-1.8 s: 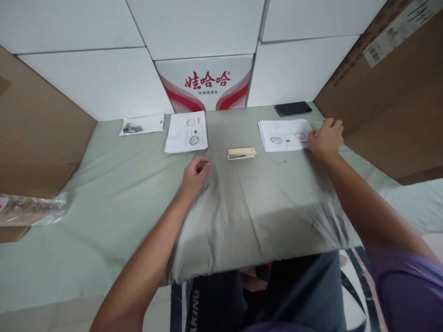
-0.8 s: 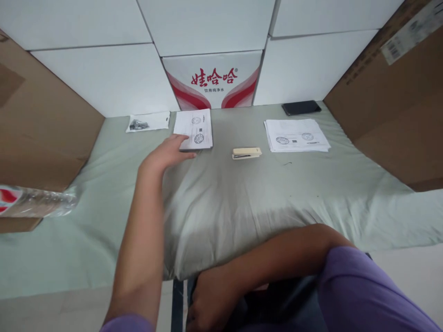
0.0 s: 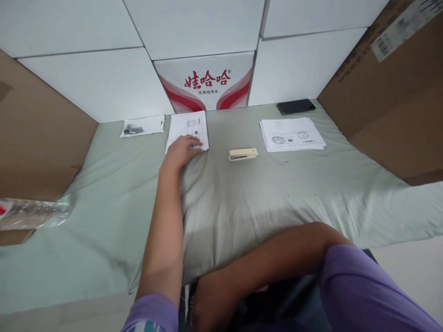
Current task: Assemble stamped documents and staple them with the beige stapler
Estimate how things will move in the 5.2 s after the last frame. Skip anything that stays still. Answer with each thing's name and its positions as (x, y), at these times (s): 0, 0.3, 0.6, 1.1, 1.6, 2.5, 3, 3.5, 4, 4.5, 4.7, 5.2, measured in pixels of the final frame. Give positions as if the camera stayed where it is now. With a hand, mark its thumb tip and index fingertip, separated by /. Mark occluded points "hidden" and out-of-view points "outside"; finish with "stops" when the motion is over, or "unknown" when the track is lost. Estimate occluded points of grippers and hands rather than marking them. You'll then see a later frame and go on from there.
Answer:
stamped document sheets: (188, 129) (188, 128) (187, 121) (223, 148) (229, 180) (227, 193) (228, 191) (228, 187) (227, 169) (232, 178) (234, 176) (235, 199)
left hand: (201, 150)/(203, 146) (198, 143)/(200, 145) (168, 117)/(169, 114) (233, 161)/(233, 156) (205, 152)/(205, 151) (200, 149)/(201, 145) (191, 125)/(190, 126) (247, 210)/(244, 217) (204, 170)/(208, 165) (217, 182)/(213, 168) (215, 181)/(209, 170) (215, 180)/(218, 179)
right hand: outside outside/(220, 326) outside (241, 166)/(230, 178) (241, 175)/(237, 173) (239, 183)/(236, 183) (241, 182)/(239, 180) (237, 181)/(234, 180) (249, 180)/(241, 173) (248, 182)/(243, 181) (254, 180)/(246, 179) (245, 186)/(243, 185)

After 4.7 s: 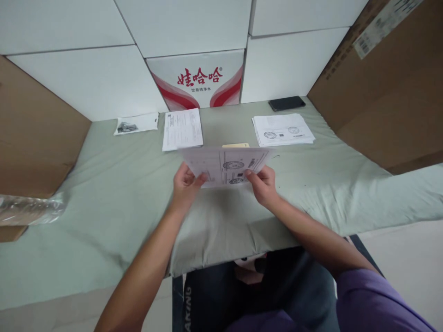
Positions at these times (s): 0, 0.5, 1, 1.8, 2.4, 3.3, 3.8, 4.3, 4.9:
stamped document sheets: (225, 165) (226, 187) (217, 177) (220, 158) (223, 158) (225, 158) (217, 174) (216, 184) (220, 214)
left hand: (208, 173)/(203, 163) (209, 173)/(212, 172) (202, 168)/(206, 170) (189, 166)/(189, 161) (198, 170)/(198, 174) (203, 172)/(202, 178) (198, 170)/(199, 167) (193, 172)/(195, 176) (214, 185)/(216, 187)
right hand: (245, 170)/(238, 171) (236, 176)/(236, 177) (238, 167)/(235, 159) (250, 155)/(245, 156) (247, 164)/(245, 163) (249, 160)/(247, 160) (240, 165)/(238, 171) (237, 166)/(233, 171) (231, 188)/(236, 195)

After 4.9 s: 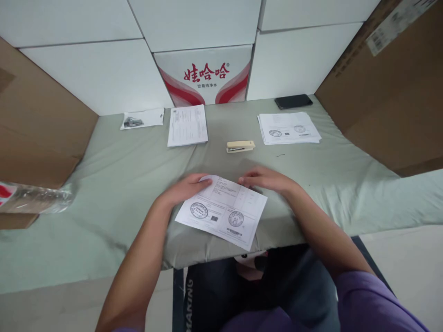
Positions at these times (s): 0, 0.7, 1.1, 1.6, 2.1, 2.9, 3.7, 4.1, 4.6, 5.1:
stamped document sheets: (223, 210) (228, 188) (229, 188) (229, 184) (231, 186) stops
left hand: (218, 182)/(220, 183) (204, 170)/(202, 175) (204, 169)/(203, 176) (207, 165)/(207, 172) (206, 167)/(207, 174) (209, 165)/(208, 173) stops
right hand: (235, 185)/(239, 192) (237, 173)/(233, 171) (242, 173)/(236, 165) (253, 154)/(253, 147) (230, 124)/(226, 126) (225, 134)/(223, 134) (225, 133)/(221, 134) (227, 136)/(222, 133) (226, 138)/(220, 133) (225, 133)/(221, 133)

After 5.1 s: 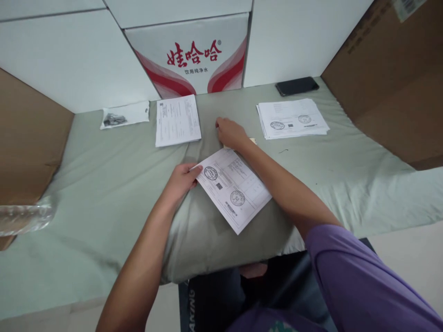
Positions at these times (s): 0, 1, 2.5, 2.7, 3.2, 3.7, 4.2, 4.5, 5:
stamped document sheets: (232, 187) (201, 173) hidden (293, 114) (292, 113) (290, 118) stops
left hand: (204, 167)/(205, 174) (168, 159)/(170, 167) (234, 193)/(234, 192) (235, 194)/(234, 194) (235, 195)/(234, 196) (234, 197)/(234, 200) (234, 198)/(234, 201) (235, 198)/(231, 202) (187, 137)/(182, 130)
right hand: (220, 128)/(216, 127) (205, 118)/(211, 130) unknown

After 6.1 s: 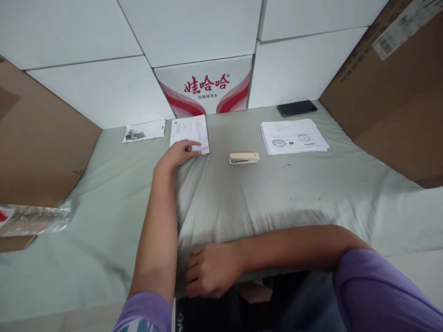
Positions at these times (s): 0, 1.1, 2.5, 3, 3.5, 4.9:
printed form sheets: (190, 133) (191, 133) (263, 178) (248, 157) (246, 139) (252, 181)
left hand: (202, 154)/(201, 146) (200, 152)/(201, 148) (275, 194)/(262, 198) (221, 145)/(219, 144) (211, 130)/(211, 120) (211, 185)/(217, 176)
right hand: (198, 295)/(196, 291) (197, 295)/(196, 290) (251, 165)/(247, 170) (262, 174)/(247, 171) (273, 161)/(262, 155) (279, 160)/(271, 157)

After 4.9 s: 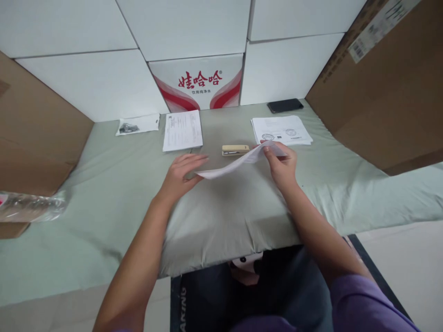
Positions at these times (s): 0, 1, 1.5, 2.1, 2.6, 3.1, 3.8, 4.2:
printed form sheets: (239, 162) (232, 158) (235, 162) (234, 163) (234, 162) (225, 148) (234, 202) (235, 188)
left hand: (204, 172)/(210, 164) (209, 165)/(213, 161) (213, 170)/(217, 163) (211, 171)/(215, 165) (212, 172)/(217, 165) (207, 168)/(211, 162) (214, 199)/(212, 205) (204, 178)/(202, 185)
right hand: (264, 147)/(259, 146) (253, 153)/(251, 155) (250, 162)/(249, 159) (253, 161)/(252, 163) (252, 161)/(249, 158) (253, 157)/(248, 158) (249, 178)/(243, 179) (241, 171)/(238, 176)

